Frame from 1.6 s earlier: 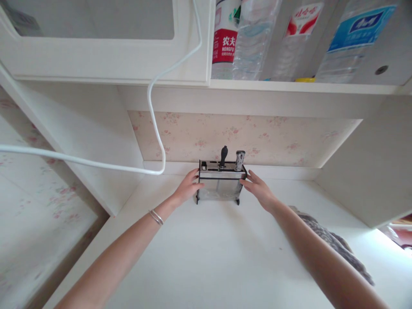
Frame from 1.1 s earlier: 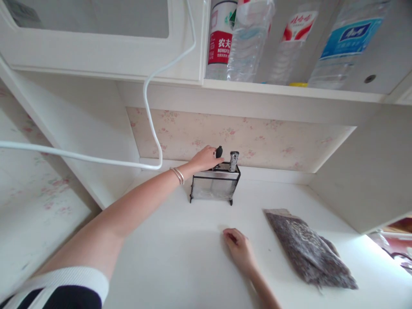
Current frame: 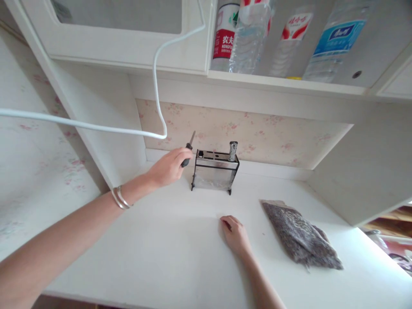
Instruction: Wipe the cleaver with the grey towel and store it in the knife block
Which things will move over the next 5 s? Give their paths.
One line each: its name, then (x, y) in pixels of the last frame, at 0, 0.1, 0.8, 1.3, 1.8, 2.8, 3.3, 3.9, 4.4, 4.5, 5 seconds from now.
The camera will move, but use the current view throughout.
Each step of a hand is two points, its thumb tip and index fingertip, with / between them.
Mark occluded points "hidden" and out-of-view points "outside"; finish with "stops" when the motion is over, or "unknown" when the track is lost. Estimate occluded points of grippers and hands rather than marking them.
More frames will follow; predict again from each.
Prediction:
black-handled honing steel: (189, 147) (173, 161) (138, 220) (133, 221) (130, 220) (125, 223) stops
steel cleaver: (231, 162) (231, 162) (231, 162) (231, 162) (231, 162) (228, 146) (213, 140) (164, 221) (166, 225) (165, 225) (161, 227)
left hand: (183, 164)/(193, 160) (164, 181)/(177, 178) (128, 247)/(139, 242) (127, 237)/(129, 231) (117, 234)/(118, 228) (121, 230)/(119, 228) (126, 233)/(124, 227) (119, 237)/(122, 230) stops
right hand: (225, 222)/(219, 221) (225, 222)/(220, 222) (224, 222)/(219, 222) (224, 225)/(218, 225) (231, 173)/(233, 168) (232, 117)/(244, 124) (205, 142)/(218, 134) (153, 252)/(153, 234) (156, 259)/(152, 254) (160, 264)/(151, 257) (161, 272)/(150, 261)

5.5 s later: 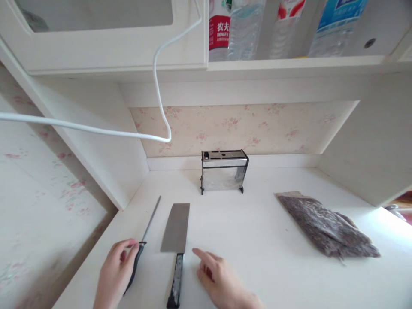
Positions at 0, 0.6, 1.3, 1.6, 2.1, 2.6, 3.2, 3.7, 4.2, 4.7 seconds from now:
black-handled honing steel: (142, 243) (142, 243) (142, 243) (142, 243) (142, 243) (142, 243) (136, 249) (138, 246) stops
steel cleaver: (176, 241) (176, 241) (176, 241) (176, 241) (176, 241) (172, 234) (168, 226) stops
metal knife block with black frame: (223, 171) (223, 171) (197, 160) (183, 166) stops
grey patterned towel: (326, 227) (326, 227) (326, 227) (326, 227) (326, 227) (326, 227) (326, 227) (326, 227) (301, 232) (205, 227)
left hand: (139, 244)/(135, 244) (200, 166)/(199, 162) (172, 144)/(184, 147) (156, 150)/(166, 150) (153, 157)/(159, 156) (144, 216)/(145, 214) (142, 243)/(139, 235) (142, 243)/(139, 237) (142, 243)/(140, 238) (136, 242)/(138, 238)
right hand: (202, 270)/(192, 252) (251, 166)/(253, 163) unknown

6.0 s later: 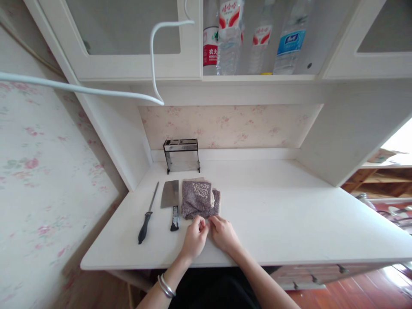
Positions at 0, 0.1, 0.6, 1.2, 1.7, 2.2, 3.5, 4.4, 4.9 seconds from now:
left hand: (208, 222)/(205, 227) (209, 224)/(207, 229) (209, 225)/(209, 229) (207, 229)/(203, 232) (204, 230)/(199, 233) (206, 229)/(201, 233) (207, 234)/(203, 236) (208, 233)/(204, 235) (206, 230)/(201, 233)

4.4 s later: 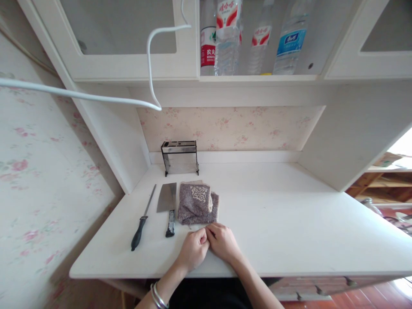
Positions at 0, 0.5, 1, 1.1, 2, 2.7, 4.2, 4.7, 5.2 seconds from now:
metal knife block with black frame: (180, 158) (180, 158) (180, 158) (180, 158) (180, 158) (180, 158) (183, 156) (209, 151) (218, 155)
right hand: (208, 229)/(206, 237) (208, 229)/(208, 238) (208, 229)/(207, 237) (208, 229)/(207, 238) (208, 229)/(207, 237) (208, 228)/(207, 238) (190, 151)/(192, 146) (221, 149)/(223, 142) (230, 156)/(232, 145)

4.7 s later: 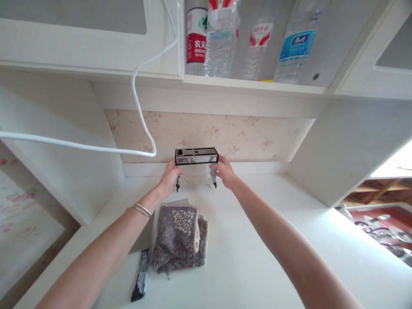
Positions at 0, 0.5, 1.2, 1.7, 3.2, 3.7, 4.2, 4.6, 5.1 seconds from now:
steel cleaver: (144, 242) (144, 242) (144, 242) (138, 244) (214, 209) (211, 224) (208, 226) (201, 219) (211, 226)
metal knife block with black frame: (196, 167) (207, 170) stops
grey patterned towel: (179, 237) (179, 237) (179, 232) (197, 235) (220, 234) (225, 228) (234, 221) (213, 228) (238, 220)
right hand: (211, 166)/(212, 157) (221, 175)/(223, 159) (174, 269)/(172, 237) (198, 259)/(194, 245) (223, 234)/(219, 227) (224, 217)/(220, 219) (236, 213)/(230, 211) (211, 222)/(207, 219) (240, 210)/(238, 209)

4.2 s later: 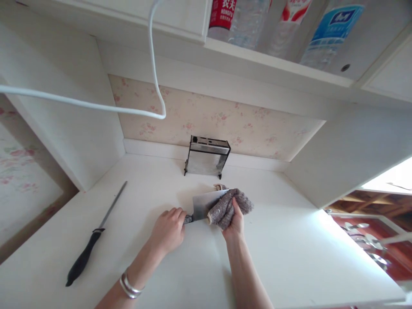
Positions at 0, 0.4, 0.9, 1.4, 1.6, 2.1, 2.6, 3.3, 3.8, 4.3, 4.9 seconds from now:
steel cleaver: (204, 207) (199, 199) (209, 207) (203, 203) (195, 190) (200, 192) (210, 194) (202, 191) (210, 197) (207, 203) (201, 208)
grey patterned towel: (229, 207) (209, 210) (234, 206) (246, 206) (245, 206) (222, 207) (216, 215) (243, 204) (212, 217) (221, 205) (249, 184)
left hand: (181, 224)/(186, 221) (186, 223)/(191, 221) (181, 225)/(188, 224) (171, 218)/(178, 217) (173, 212)/(175, 211) (189, 228)/(192, 225) (196, 235)/(196, 234) (179, 210)/(187, 220) (198, 232)/(200, 224) (197, 233)/(202, 226) (181, 237)/(185, 226)
right hand: (233, 199)/(227, 197) (208, 203)/(205, 201) (238, 197)/(235, 195) (253, 201)/(249, 197) (255, 201)/(249, 195) (233, 214)/(222, 210) (211, 210)/(211, 206) (255, 203)/(247, 195) (211, 214)/(208, 207) (216, 198)/(217, 196) (244, 179)/(244, 177)

